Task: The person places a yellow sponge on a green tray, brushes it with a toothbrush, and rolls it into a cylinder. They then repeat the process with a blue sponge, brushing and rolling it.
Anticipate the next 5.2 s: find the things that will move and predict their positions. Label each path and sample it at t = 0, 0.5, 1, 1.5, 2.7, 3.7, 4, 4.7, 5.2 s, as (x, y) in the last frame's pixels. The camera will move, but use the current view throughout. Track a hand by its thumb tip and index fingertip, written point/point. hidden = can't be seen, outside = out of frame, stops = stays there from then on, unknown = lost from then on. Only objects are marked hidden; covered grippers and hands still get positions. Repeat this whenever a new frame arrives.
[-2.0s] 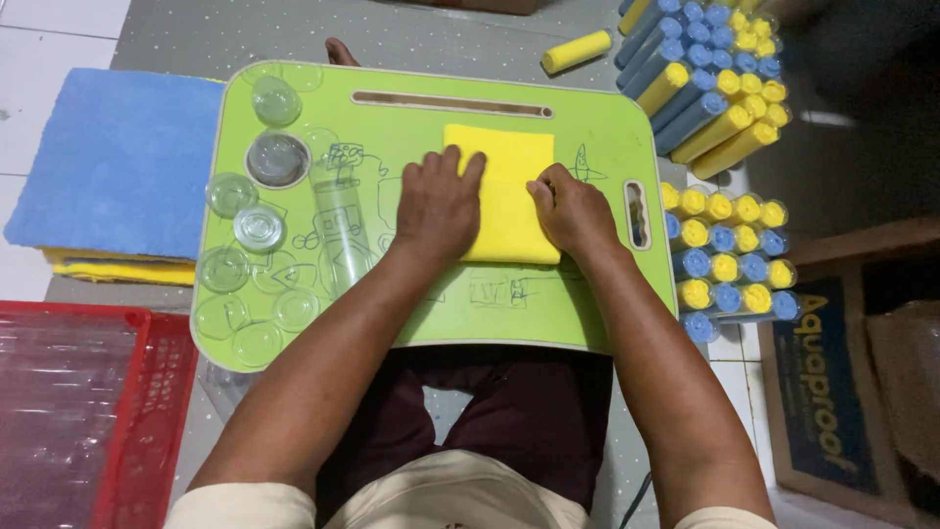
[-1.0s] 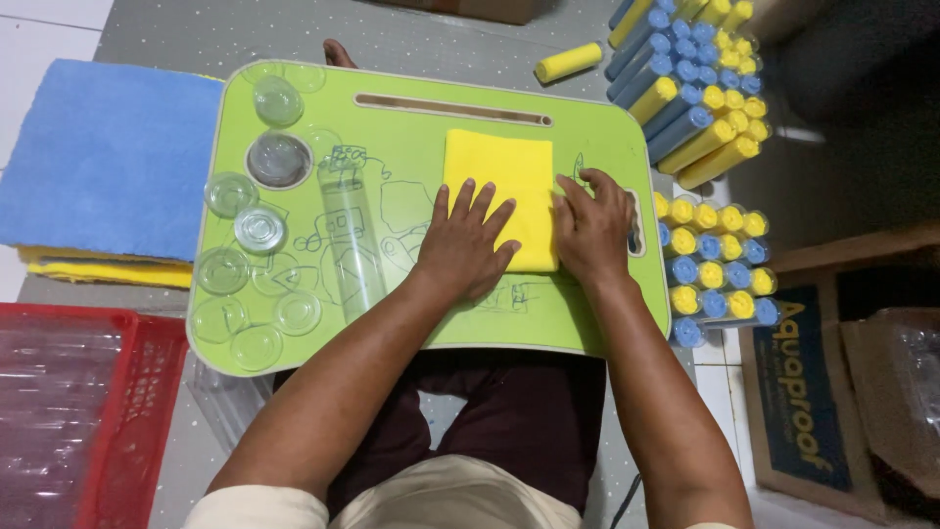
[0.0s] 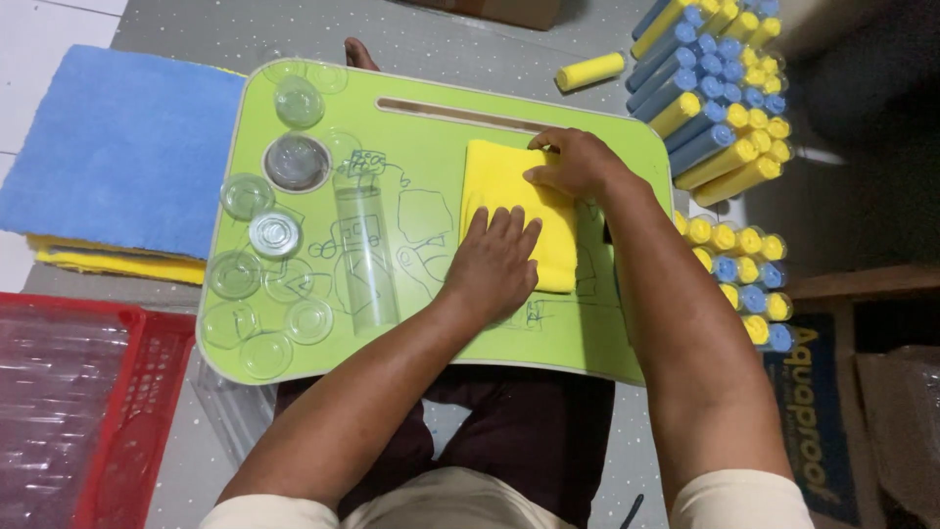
yellow sponge cloth: (520, 215) (520, 215) (524, 240) (524, 247) (527, 247) (525, 241) (524, 242) (524, 237) (517, 229)
left hand: (533, 263)/(538, 228) (534, 266)/(548, 235) (514, 243)/(509, 237) (495, 229)/(490, 232) (507, 285)/(502, 262) (491, 256)/(492, 253) (495, 274)/(488, 258) (504, 263)/(493, 246) (502, 239)/(488, 232)
right hand: (531, 179)/(531, 150) (544, 171)/(545, 156) (542, 244)/(541, 246) (550, 249)/(547, 248) (539, 296)/(548, 267) (551, 263)/(549, 253) (553, 263)/(548, 261) (524, 266)/(528, 249) (534, 237)/(532, 230)

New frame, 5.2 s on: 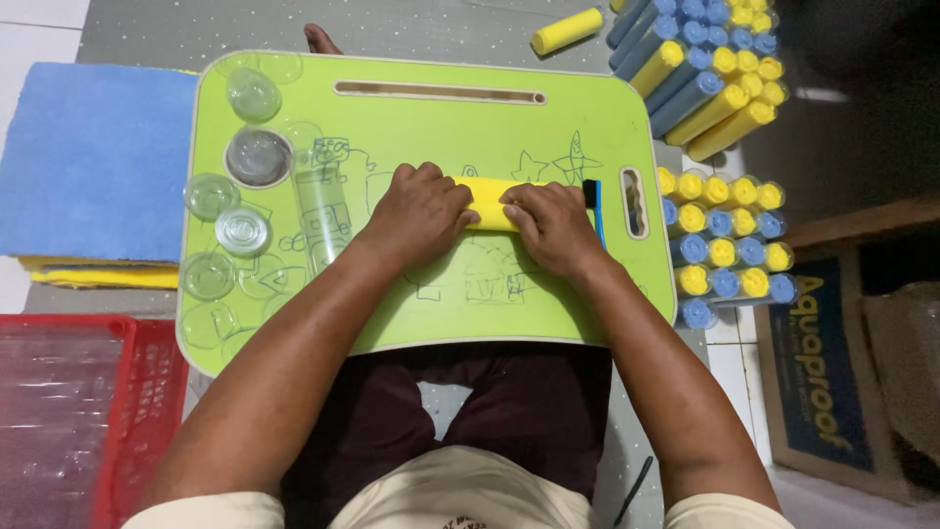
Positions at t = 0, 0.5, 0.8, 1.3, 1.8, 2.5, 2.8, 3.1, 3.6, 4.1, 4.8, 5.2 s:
yellow sponge cloth: (489, 203) (495, 203) (497, 200) (489, 195) (490, 194) (476, 228) (461, 281) (422, 326) (397, 323) (461, 292) (453, 275) (442, 280)
clear plastic tube: (323, 217) (323, 217) (323, 217) (323, 217) (323, 217) (323, 217) (323, 217) (323, 217) (353, 202) (363, 174) (355, 170) (348, 167)
left hand: (475, 215)/(462, 209) (481, 218)/(474, 214) (480, 222)/(465, 213) (481, 210)/(472, 190) (477, 193)/(466, 183) (469, 241)/(474, 219) (450, 296)/(449, 269) (359, 249)/(363, 236) (384, 241)/(297, 172) (409, 215)/(357, 178) stops
right hand: (507, 210)/(504, 202) (506, 207)/(503, 201) (510, 206)/(519, 200) (492, 217)/(502, 196) (498, 199)/(506, 197) (489, 246)/(489, 218) (475, 298)/(464, 264) (441, 342)/(429, 312) (415, 334)/(403, 305) (476, 316)/(474, 278) (470, 306)/(448, 279) (457, 308)/(446, 272)

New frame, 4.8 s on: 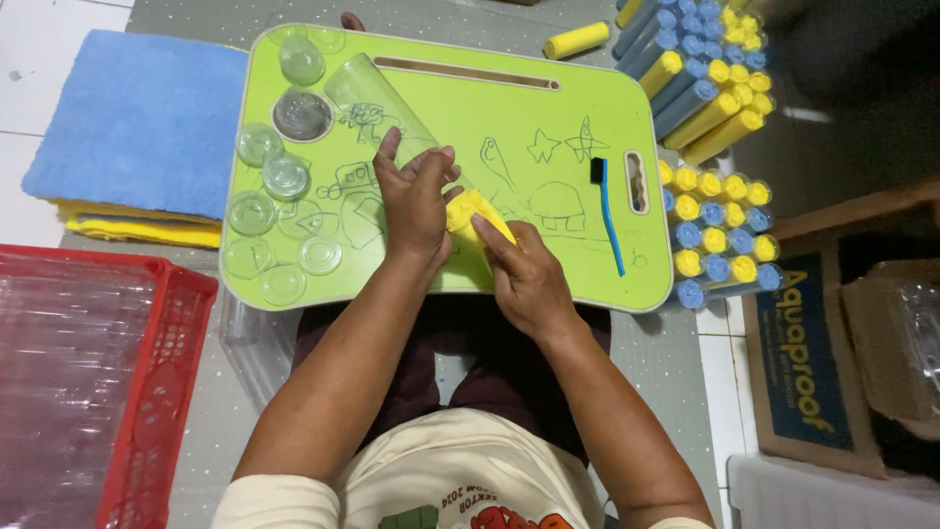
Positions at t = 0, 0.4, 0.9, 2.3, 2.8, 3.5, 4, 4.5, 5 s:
yellow sponge cloth: (479, 222) (471, 222) (468, 223) (449, 217) (450, 203) (443, 186) (447, 181) (449, 193) (469, 172)
clear plastic tube: (394, 129) (389, 124) (392, 142) (418, 177) (438, 180) (441, 183) (447, 181) (449, 193) (466, 175)
left hand: (449, 152)/(394, 137) (449, 156)/(398, 133) (452, 176)/(408, 148) (462, 196)/(431, 182) (464, 189)/(446, 182) (485, 199)/(466, 190) (455, 182)/(471, 189) (455, 190)/(480, 197) (415, 157)/(502, 205)
right hand: (492, 252)/(476, 224) (482, 250)/(476, 213) (470, 253)/(485, 227) (488, 274)/(510, 250) (483, 278)/(508, 252) (485, 249)/(495, 231) (479, 280)/(488, 252) (481, 274)/(509, 240) (468, 195)/(498, 137)

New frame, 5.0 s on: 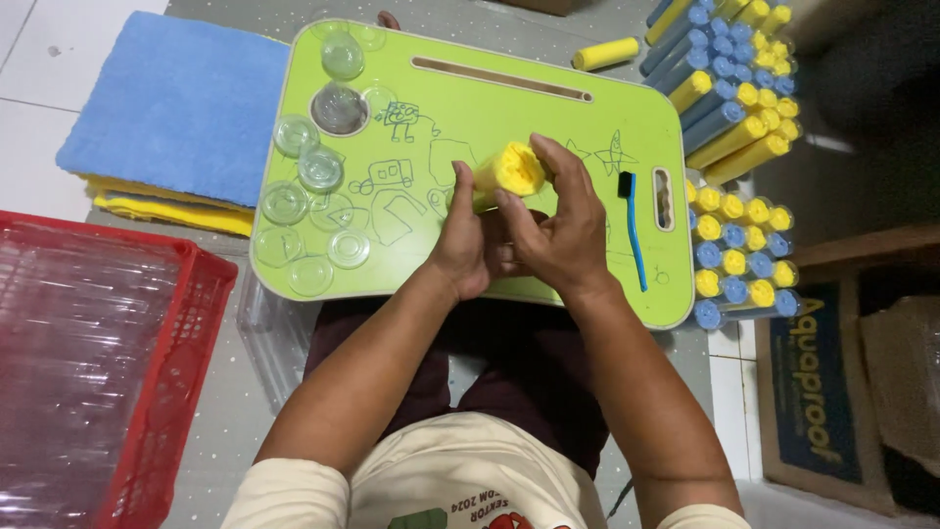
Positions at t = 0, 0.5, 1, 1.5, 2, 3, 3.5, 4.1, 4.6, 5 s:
yellow sponge cloth: (507, 173) (490, 159) (495, 166) (503, 158) (507, 152) (502, 157) (506, 154) stops
clear plastic tube: (504, 176) (490, 159) (495, 166) (500, 164) (504, 161) (498, 166) (502, 168) (506, 164) stops
clear round lid: (348, 248) (353, 245) (358, 241) (476, 126) (517, 131) (509, 138) (514, 135) stops
left hand: (455, 155)/(535, 209) (414, 245)/(396, 213) (379, 259)/(362, 226) (510, 156)/(488, 90) (529, 162)/(528, 107) (514, 168)/(515, 122) (501, 157)/(504, 93) (500, 165)/(505, 100) stops
right hand: (504, 195)/(540, 140) (488, 160)/(511, 118) (486, 170)/(516, 119) (495, 175)/(551, 102) (500, 171)/(537, 106) (515, 171)/(527, 132) (518, 165)/(516, 142) (518, 166)/(516, 154) (524, 165)/(518, 160) (523, 171)/(516, 161)

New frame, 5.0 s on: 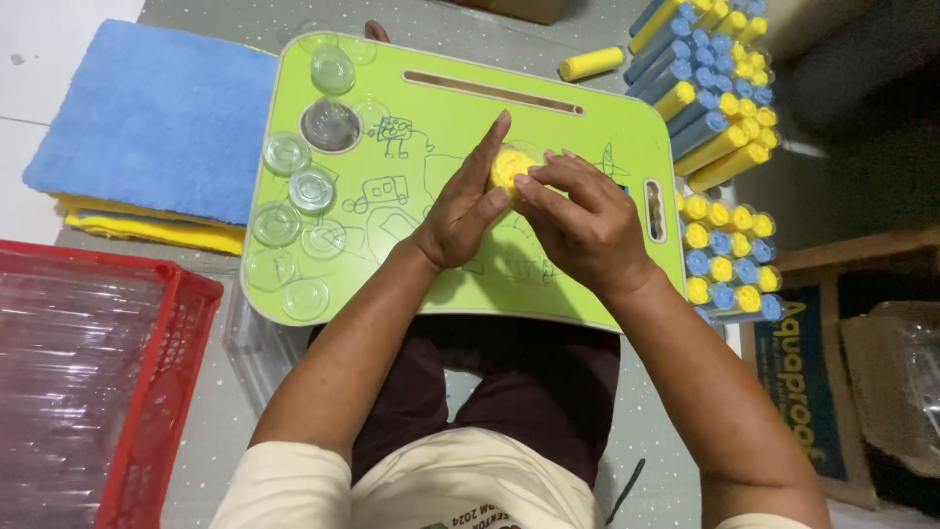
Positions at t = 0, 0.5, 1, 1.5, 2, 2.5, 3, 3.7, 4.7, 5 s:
yellow sponge cloth: (510, 176) (511, 188) (557, 201) (870, 255) (761, 253) (711, 254) (697, 249) (718, 242) hidden hidden
clear plastic tube: (507, 185) (510, 192) (556, 205) (865, 257) (759, 256) (710, 256) (696, 251) (717, 245) hidden hidden
clear round lid: (515, 166) (514, 167) (560, 191) (880, 254) (763, 251) (712, 253) (698, 248) (718, 241) hidden hidden
left hand: (502, 192)/(503, 122) (503, 159)/(524, 140) (526, 176)/(536, 152) (859, 247)/(839, 232) (740, 252)/(729, 234) (716, 242)/(713, 224) (704, 242)/(700, 225) (601, 232)/(594, 222) (240, 211)/(232, 195) (221, 186)/(219, 198)
right hand: (520, 196)/(514, 187) (491, 210)/(506, 153) (527, 219)/(544, 170) (840, 263)/(881, 215) (737, 271)/(754, 232) (659, 268)/(683, 240) (646, 269)/(670, 248) (597, 230)/(595, 216) (198, 180)/(202, 180) (212, 182)/(217, 179)

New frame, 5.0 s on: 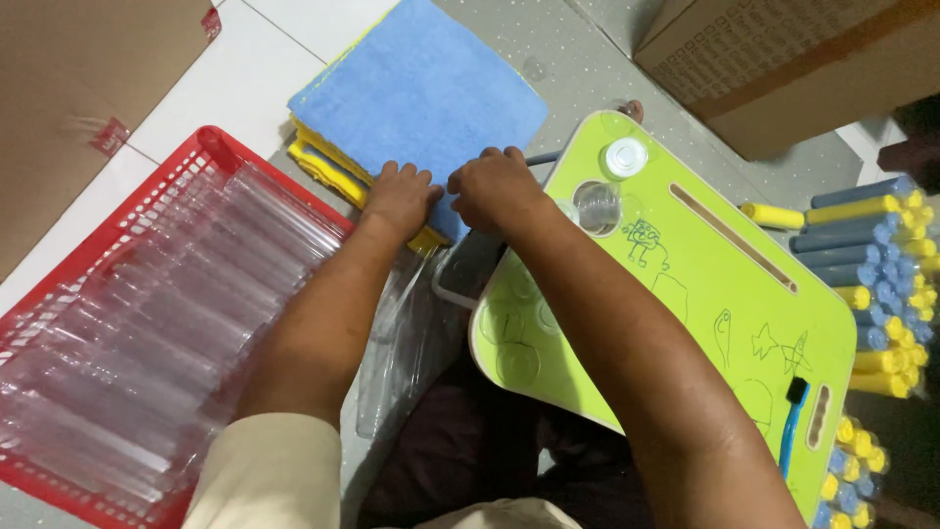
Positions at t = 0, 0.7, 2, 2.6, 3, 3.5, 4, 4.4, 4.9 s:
blue sponge cloth: (419, 109) (421, 83) (921, 239) (744, 352) (732, 371) (725, 365) stops
blue toothbrush with black bristles: (790, 431) (790, 431) (790, 431) (790, 431) (790, 431) (795, 435) (815, 438) (610, 434) (608, 424)
left hand: (438, 193)/(426, 198) (430, 144)/(432, 140) outside (618, 383)/(646, 369) (619, 437)/(628, 391) (616, 404)/(626, 388) (605, 398)/(612, 377) (594, 406)/(602, 360) (595, 408)/(607, 362)
right hand: (458, 203)/(458, 198) (430, 183)/(448, 150) outside (745, 470)/(748, 461) (728, 493)/(732, 483) (784, 457)/(810, 450) (816, 464)/(821, 461) (622, 471)/(620, 433) (616, 468)/(618, 424)

